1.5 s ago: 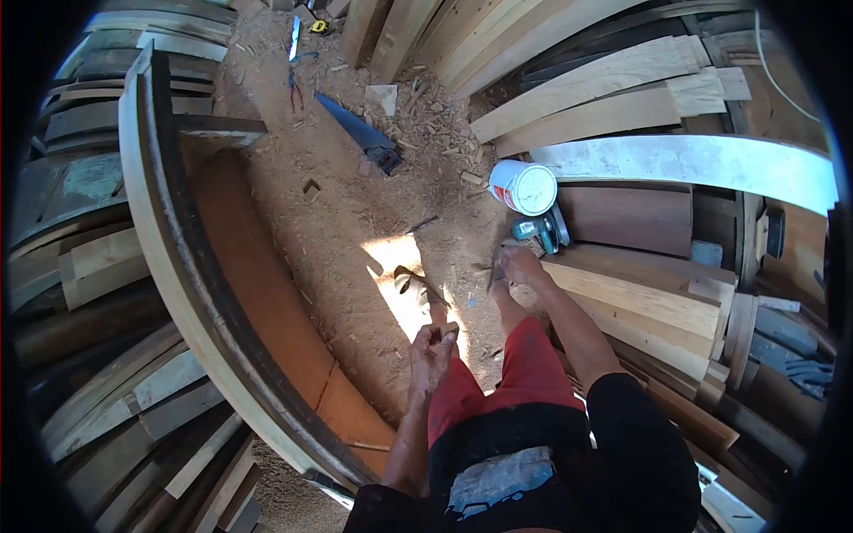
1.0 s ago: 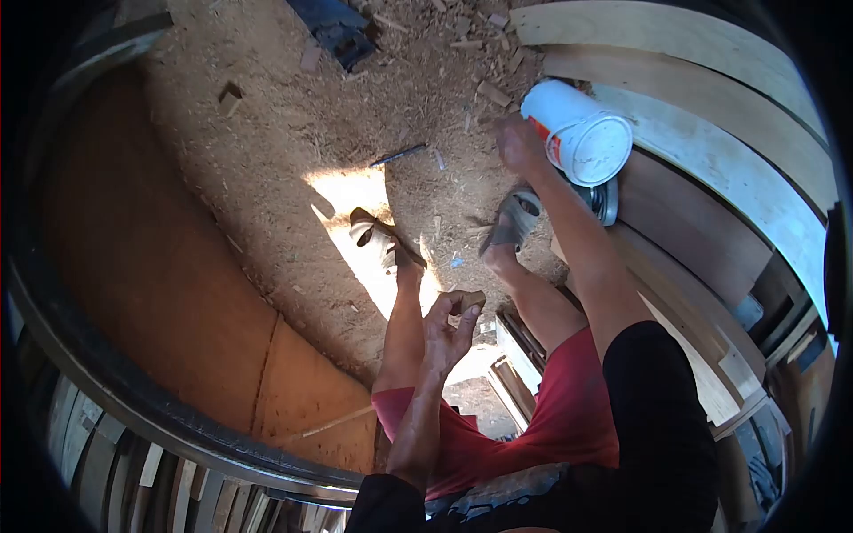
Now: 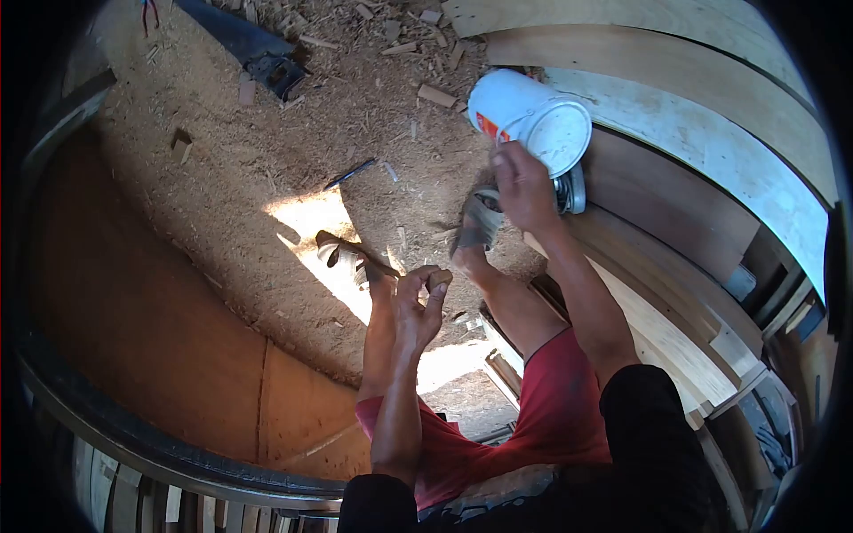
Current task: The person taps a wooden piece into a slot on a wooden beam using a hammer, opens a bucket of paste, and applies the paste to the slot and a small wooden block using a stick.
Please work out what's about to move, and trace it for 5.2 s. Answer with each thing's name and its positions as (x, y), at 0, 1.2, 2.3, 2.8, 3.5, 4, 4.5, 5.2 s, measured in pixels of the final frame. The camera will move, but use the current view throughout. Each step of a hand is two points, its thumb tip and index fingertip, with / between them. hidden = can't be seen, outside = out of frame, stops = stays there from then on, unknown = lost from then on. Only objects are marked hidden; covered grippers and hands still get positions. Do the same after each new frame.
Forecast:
white paste bucket with red label: (522, 120) outside outside outside outside outside outside (203, 531)
round white bucket lid: (556, 140) (300, 491) outside outside (135, 498) stops
small wooden block: (440, 278) outside outside outside outside outside outside outside
thin paste applicator stick: hidden outside outside outside (102, 508) hidden hidden outside
left hand: (446, 286)/(435, 271) outside outside outside outside outside outside outside
right hand: (497, 159)/(499, 154) outside outside outside (116, 513)/(99, 502) (199, 521)/(199, 514) (199, 516)/(196, 504) outside/(203, 532)

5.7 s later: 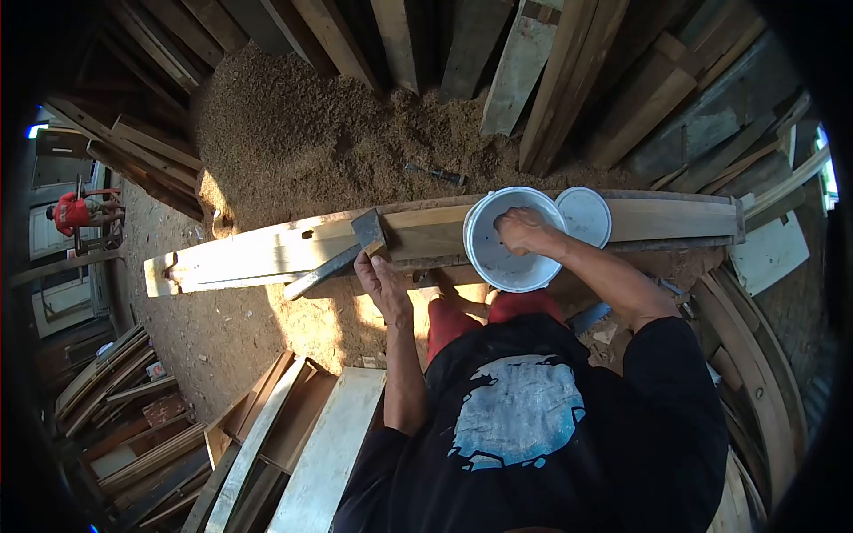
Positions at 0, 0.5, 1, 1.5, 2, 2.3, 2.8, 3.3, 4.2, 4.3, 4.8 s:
small wooden block: (375, 248) (328, 235) (286, 235) (252, 244) stops
thin paste applicator stick: (505, 246) (501, 252) (515, 227) (309, 224) (310, 233) (307, 234) (299, 233) (298, 234) (295, 234) (294, 235) (302, 234)
left hand: (375, 258)/(373, 247) (326, 241)/(330, 232) (286, 240)/(289, 233) (256, 249)/(252, 244) (258, 242)/(254, 240) stops
right hand: (519, 241)/(509, 235) (507, 254)/(509, 255) (528, 236)/(529, 234) (316, 222)/(317, 220) (312, 232)/(317, 228) (311, 233)/(316, 231) (303, 233)/(308, 232) (301, 232)/(303, 231) (300, 232)/(302, 232) (297, 233)/(298, 231) (308, 229)/(306, 230)

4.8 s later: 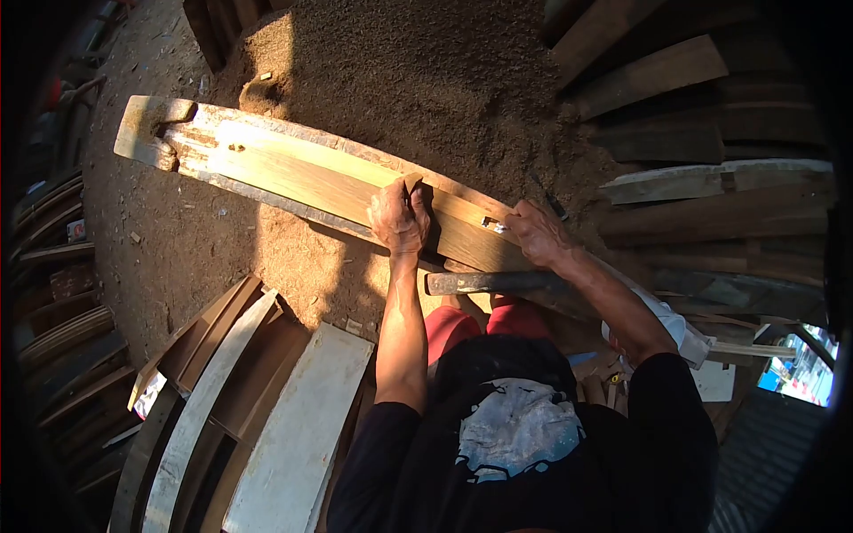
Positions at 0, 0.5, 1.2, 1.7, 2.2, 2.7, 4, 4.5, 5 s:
thin paste applicator stick: (503, 227) (494, 221) (569, 243) (663, 341) (623, 336) (646, 329) (513, 227) (503, 227) (502, 224)
right hand: (519, 230)/(513, 227) (501, 222)/(500, 222) (580, 254)/(576, 247) (665, 347)/(665, 344) (628, 339)/(626, 339) (648, 335)/(646, 333) (526, 226)/(521, 226) (518, 232)/(512, 227) (513, 225)/(508, 220)

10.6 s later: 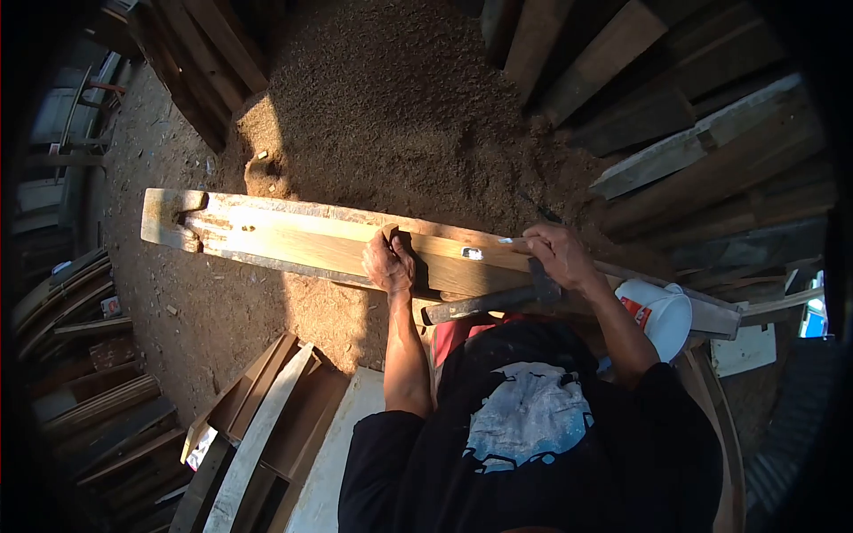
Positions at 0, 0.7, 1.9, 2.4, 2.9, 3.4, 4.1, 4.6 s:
small wooden block: (389, 231) (387, 232) (388, 232) (482, 264) (484, 335) (476, 344) (485, 338) (513, 320)
thin paste applicator stick: (516, 240) hidden (678, 326) (655, 296) (526, 328) (523, 346) (551, 327) (555, 343)
left hand: (396, 235)/(383, 231) (392, 237)/(384, 228) (390, 234)/(388, 227) (486, 276)/(477, 254) (483, 353)/(475, 327) (474, 361)/(466, 336) (474, 351)/(488, 319) (493, 336)/(509, 314)
right hand: (534, 243)/(530, 236) (662, 325)/(661, 323) (683, 340)/(680, 339) (670, 310)/(661, 300) (547, 337)/(539, 323) (544, 354)/(539, 338) (576, 336)/(568, 319) (578, 345)/(580, 337)

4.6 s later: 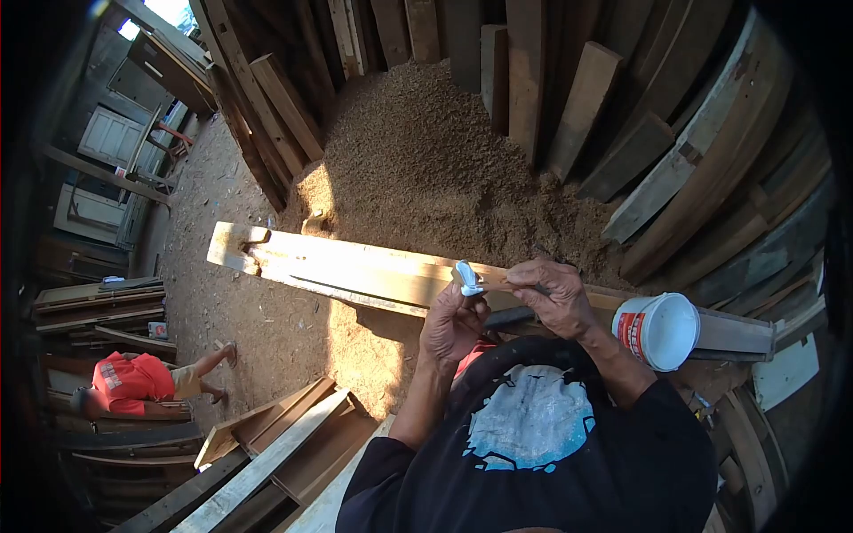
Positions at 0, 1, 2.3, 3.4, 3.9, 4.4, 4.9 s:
small wooden block: (467, 278) (468, 272) (478, 276) (488, 287) (501, 297) (514, 295) (532, 260)
thin paste applicator stick: (493, 286) (491, 269) (503, 276) (516, 282) (528, 290) (580, 286) (660, 342)
left hand: (450, 288)/(464, 275) (469, 287)/(466, 280) (475, 289)/(468, 284) (484, 300)/(476, 283) (485, 303)/(492, 293) (497, 292)/(501, 286) (535, 274)/(524, 252)
right hand: (517, 292)/(512, 279) (514, 280)/(509, 265) (526, 286)/(523, 274) (539, 283)/(540, 273) (551, 289)/(547, 281) (614, 289)/(606, 267) (671, 344)/(672, 342)

